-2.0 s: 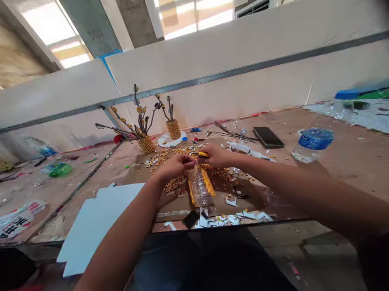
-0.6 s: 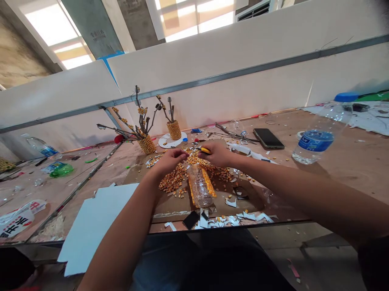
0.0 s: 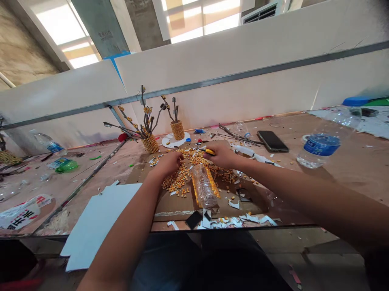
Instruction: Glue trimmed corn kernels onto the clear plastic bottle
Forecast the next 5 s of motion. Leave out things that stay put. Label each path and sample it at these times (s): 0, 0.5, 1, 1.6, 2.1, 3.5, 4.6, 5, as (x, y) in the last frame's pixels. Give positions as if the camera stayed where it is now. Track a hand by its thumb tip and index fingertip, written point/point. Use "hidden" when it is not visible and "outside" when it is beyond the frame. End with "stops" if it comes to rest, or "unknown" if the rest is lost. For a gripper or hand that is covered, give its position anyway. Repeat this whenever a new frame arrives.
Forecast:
left hand: (178, 164)/(184, 162) (178, 170)/(181, 169) (182, 168)/(186, 168) (198, 157)/(196, 161) (201, 154)/(199, 156) (198, 150)/(195, 151) (203, 152)/(200, 158) (206, 157)/(203, 157)
right hand: (203, 156)/(209, 158) (203, 157)/(210, 159) (203, 157)/(210, 160) (201, 161)/(197, 158) (205, 157)/(198, 157) (199, 154)/(209, 157) (202, 153)/(200, 154) (204, 155)/(208, 157)

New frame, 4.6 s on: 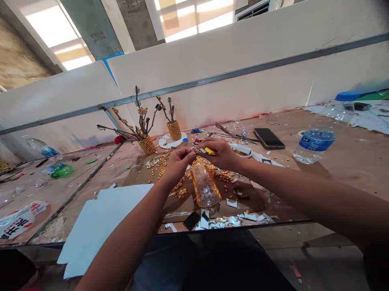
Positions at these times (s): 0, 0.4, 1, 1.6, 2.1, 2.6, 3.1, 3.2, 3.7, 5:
yellow utility knife: (208, 150) (208, 149) (210, 157) (209, 158) (208, 158) (208, 158) (209, 158) (208, 160) (208, 151) (211, 155)
corn kernel: (196, 151) (197, 155) (199, 165) hidden hidden hidden hidden hidden hidden hidden
left hand: (198, 153)/(196, 158) (202, 157)/(200, 158) (203, 168)/(202, 169) (203, 169)/(202, 169) (203, 169)/(201, 169) (204, 170)/(203, 169) (202, 169)/(199, 169) (202, 168)/(199, 168) (202, 169)/(200, 168) (190, 161)/(191, 161)
right hand: (198, 154)/(196, 155) (200, 155)/(205, 157) (206, 168)/(213, 166) (205, 168)/(212, 166) (205, 168)/(210, 167) (204, 168)/(210, 168) (204, 168)/(211, 166) (204, 169)/(210, 166) (204, 160)/(207, 162) (214, 162)/(215, 163)

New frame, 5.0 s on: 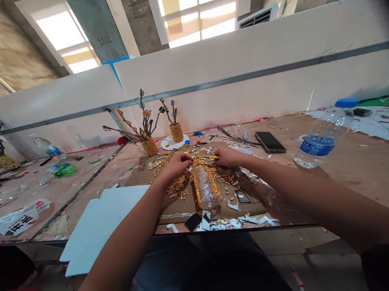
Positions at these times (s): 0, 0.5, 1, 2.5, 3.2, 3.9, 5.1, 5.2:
yellow utility knife: (213, 157) (213, 147) (208, 151) (214, 145) (209, 157) (213, 160) stops
corn kernel: hidden (193, 159) (201, 157) (194, 152) (197, 155) (202, 167) hidden hidden
left hand: (192, 163)/(193, 163) (194, 159)/(195, 159) (207, 160)/(202, 161) (196, 152)/(192, 158) (206, 159)/(202, 161) (208, 169)/(203, 170) stops
right hand: (216, 164)/(217, 165) (208, 153)/(212, 157) (199, 157)/(207, 160) (204, 145)/(216, 152) (205, 161)/(205, 161) (211, 171)/(215, 171) stops

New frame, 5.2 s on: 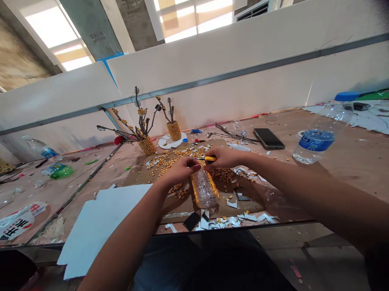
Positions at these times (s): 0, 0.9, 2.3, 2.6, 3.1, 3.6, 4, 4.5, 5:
yellow utility knife: (209, 158) (210, 152) (205, 158) (206, 158) (210, 149) (207, 153) (207, 153) (217, 137) (209, 150)
left hand: (205, 167)/(200, 170) (180, 165)/(185, 162) (201, 157)/(197, 161) (201, 156)/(198, 158) (192, 151)/(190, 155) (194, 152)/(193, 155) (194, 152)/(193, 155) (194, 154)/(192, 158) (201, 155)/(198, 157)
right hand: (206, 171)/(211, 167) (209, 159)/(210, 159) (204, 160)/(194, 158) (203, 160)/(194, 158) (198, 151)/(211, 156) (196, 157)/(210, 157) (196, 156)/(210, 158) (204, 138)/(217, 144) (195, 156)/(205, 158)

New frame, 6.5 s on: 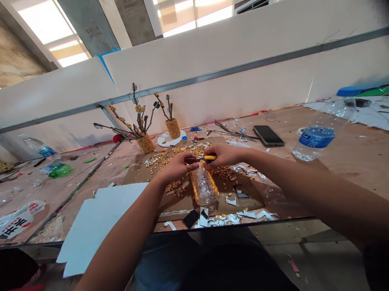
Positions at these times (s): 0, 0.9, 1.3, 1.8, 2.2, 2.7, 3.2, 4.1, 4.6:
yellow utility knife: (208, 158) (209, 153) (209, 149) (208, 151) (208, 152) (207, 150) (205, 155) (206, 149) (206, 150)
left hand: (203, 168)/(200, 162) (192, 158)/(192, 156) (169, 160)/(173, 159) (173, 160)/(177, 160) (179, 160)/(176, 160) (200, 152)/(197, 156) (201, 157)/(196, 156) (194, 150)/(192, 152) (195, 151)/(191, 152)
right hand: (208, 170)/(212, 164) (204, 163)/(209, 161) (203, 156)/(210, 156) (203, 158)/(211, 158) (203, 159)/(211, 159) (197, 155)/(200, 150) (201, 158)/(197, 158) (195, 152)/(209, 155) (195, 153)/(209, 155)

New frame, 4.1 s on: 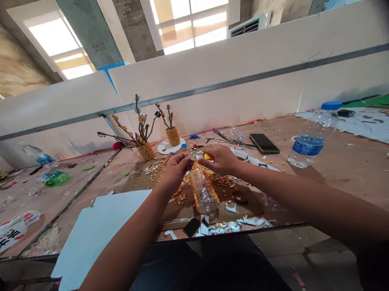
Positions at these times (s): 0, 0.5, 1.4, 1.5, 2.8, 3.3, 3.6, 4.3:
yellow utility knife: (207, 157) (207, 157) (208, 154) (209, 155) (209, 164) (209, 165) (209, 166) (211, 151)
corn kernel: (190, 158) (190, 158) (195, 158) (196, 158) (202, 170) hidden hidden hidden
left hand: (195, 157)/(193, 159) (196, 159)/(192, 160) (199, 159)/(194, 163) (201, 159)/(196, 163) (205, 173)/(203, 171) (206, 175)/(204, 170) (206, 174)/(203, 170) (194, 162)/(195, 161)
right hand: (196, 160)/(209, 162) (196, 161)/(209, 162) (196, 159)/(204, 158) (196, 161)/(206, 162) (207, 180)/(210, 176) (206, 180)/(208, 175) (206, 179)/(210, 174) (206, 160)/(206, 160)

